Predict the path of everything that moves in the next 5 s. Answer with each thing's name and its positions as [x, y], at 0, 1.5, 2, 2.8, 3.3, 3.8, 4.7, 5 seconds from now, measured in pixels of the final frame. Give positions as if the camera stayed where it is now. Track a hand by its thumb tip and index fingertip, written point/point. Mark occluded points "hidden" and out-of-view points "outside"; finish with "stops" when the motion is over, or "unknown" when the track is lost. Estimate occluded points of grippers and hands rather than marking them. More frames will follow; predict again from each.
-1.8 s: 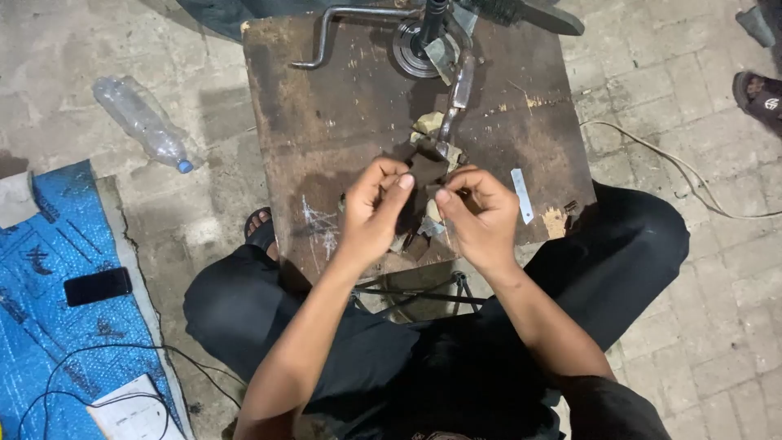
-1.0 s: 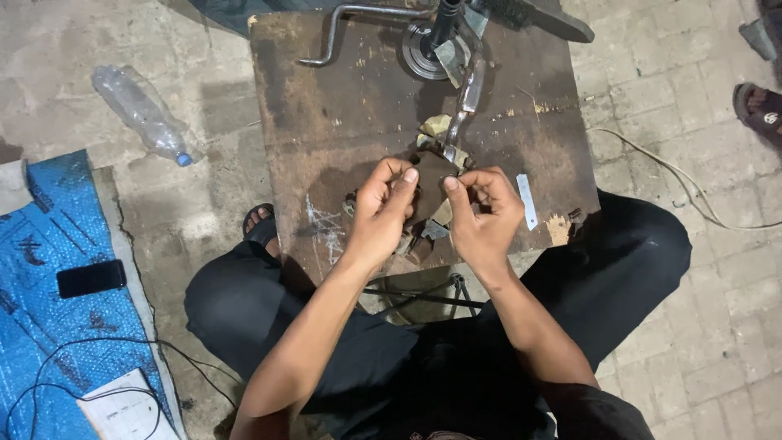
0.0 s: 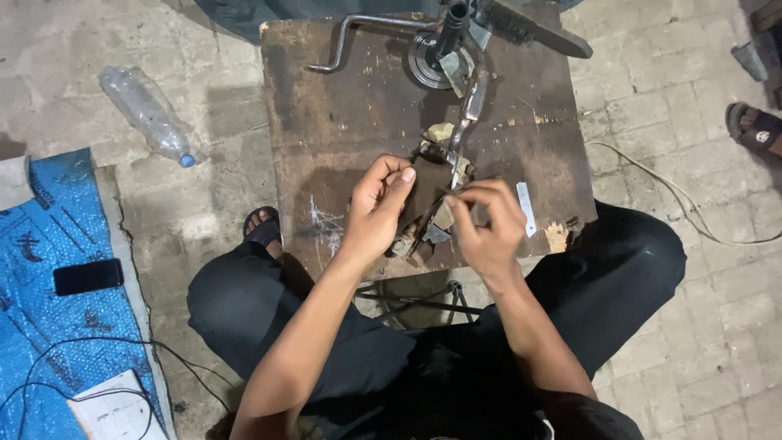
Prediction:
brown cloth rag: [426, 186] [378, 154] [394, 173] [394, 173] [394, 173] [394, 173] [402, 180] [403, 176]
left hand: [408, 172]/[415, 177] [353, 143]/[357, 144] [399, 239]/[410, 240] [399, 226]/[412, 225] [410, 236]/[418, 226] [401, 226]/[414, 226] [365, 168]/[386, 159] [391, 194]/[400, 186]
right hand: [450, 190]/[458, 196] [439, 208]/[444, 197] [456, 198]/[458, 192] [452, 196]/[455, 190] [453, 194]/[457, 187] [453, 194]/[458, 187] [417, 239]/[420, 237] [419, 231]/[419, 238]

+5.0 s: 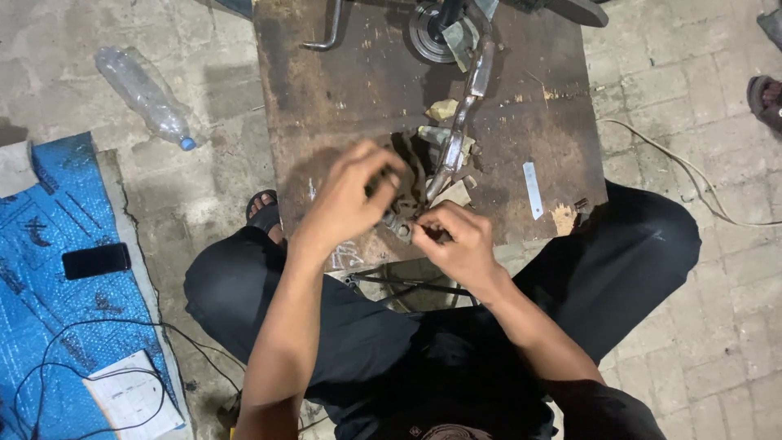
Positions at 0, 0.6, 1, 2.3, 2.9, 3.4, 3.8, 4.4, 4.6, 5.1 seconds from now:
brown cloth rag: [406, 165] [406, 165] [384, 153] [396, 162] [396, 162] [396, 162] [396, 162] [395, 160] [395, 167] [381, 159]
left hand: [391, 183]/[400, 175] [401, 216]/[403, 211] [350, 127]/[348, 114] [400, 222]/[406, 214] [401, 221]/[414, 207] [399, 224]/[414, 205] [401, 216]/[416, 203] [380, 163]/[381, 148] [377, 179]/[377, 144] [379, 181]/[391, 174]

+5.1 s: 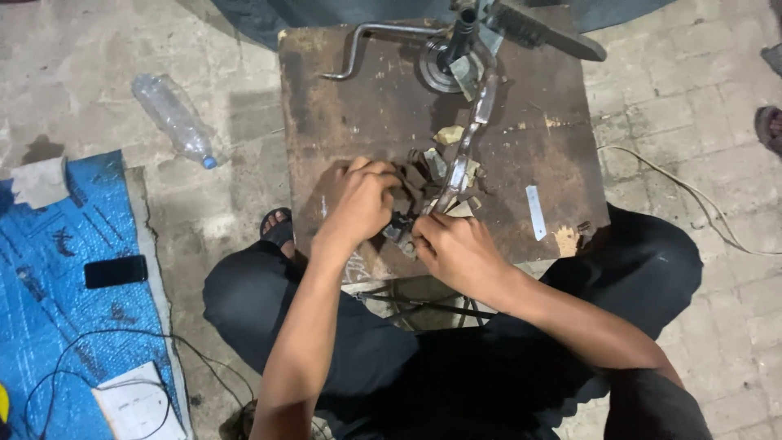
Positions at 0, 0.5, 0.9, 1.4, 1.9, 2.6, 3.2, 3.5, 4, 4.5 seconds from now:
brown cloth rag: [389, 175] [388, 139] stops
left hand: [387, 195]/[399, 189] [390, 206]/[404, 185] [401, 216]/[412, 206] [405, 216]/[409, 202] stops

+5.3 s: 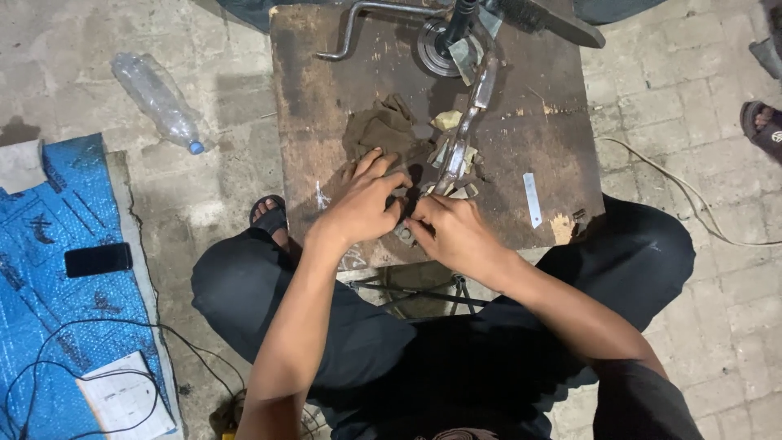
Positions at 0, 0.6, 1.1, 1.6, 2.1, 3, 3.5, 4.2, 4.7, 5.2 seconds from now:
left hand: [397, 201]/[405, 186] [398, 203]/[403, 189] [398, 203]/[403, 186] [397, 203]/[403, 185] [397, 205]/[403, 185] [399, 203]/[403, 185] [399, 201]/[402, 182] [399, 204]/[401, 181] [397, 204]/[402, 181] [402, 226]/[403, 195]

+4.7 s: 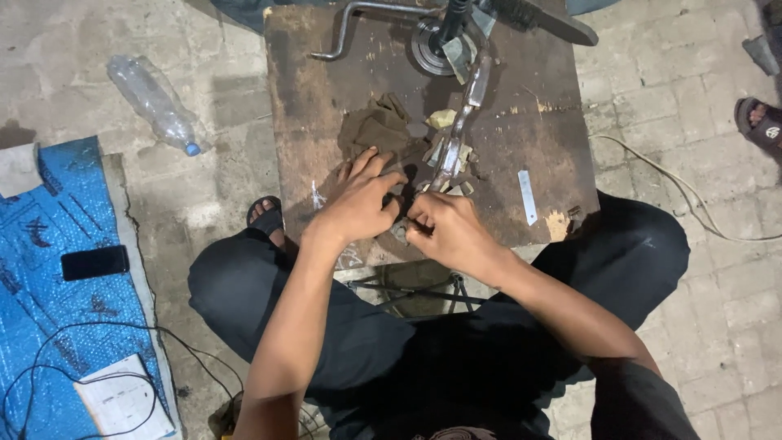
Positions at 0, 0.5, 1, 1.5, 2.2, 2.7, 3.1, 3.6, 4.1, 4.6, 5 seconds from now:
left hand: [393, 202]/[398, 179] [398, 224]/[399, 193] [394, 225]/[401, 196] [389, 226]/[397, 194] [390, 225]/[399, 195] [393, 223]/[400, 193] [394, 224]/[399, 198] [393, 225]/[399, 197] [393, 229]/[398, 200] [390, 231]/[397, 202] [391, 229]/[392, 194]

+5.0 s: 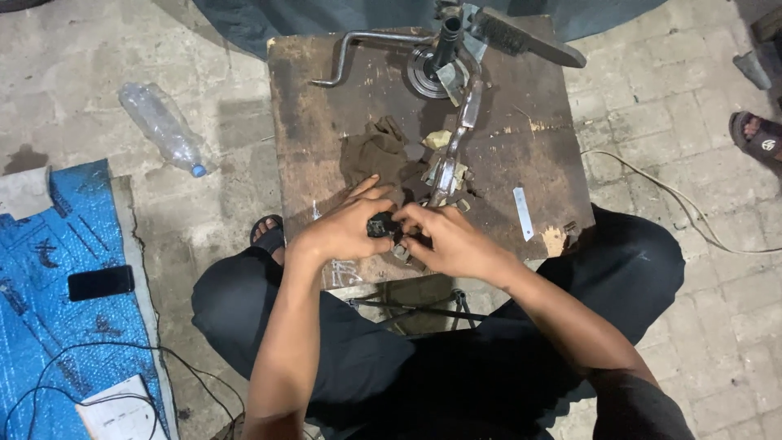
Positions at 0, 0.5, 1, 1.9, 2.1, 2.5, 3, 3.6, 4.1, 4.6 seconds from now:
left hand: [391, 245]/[392, 211] [389, 251]/[391, 206] [385, 251]/[390, 211] [382, 237]/[387, 204] [381, 237]/[386, 204] [382, 237]/[387, 203] [378, 237]/[386, 204] [381, 232]/[389, 203] stops

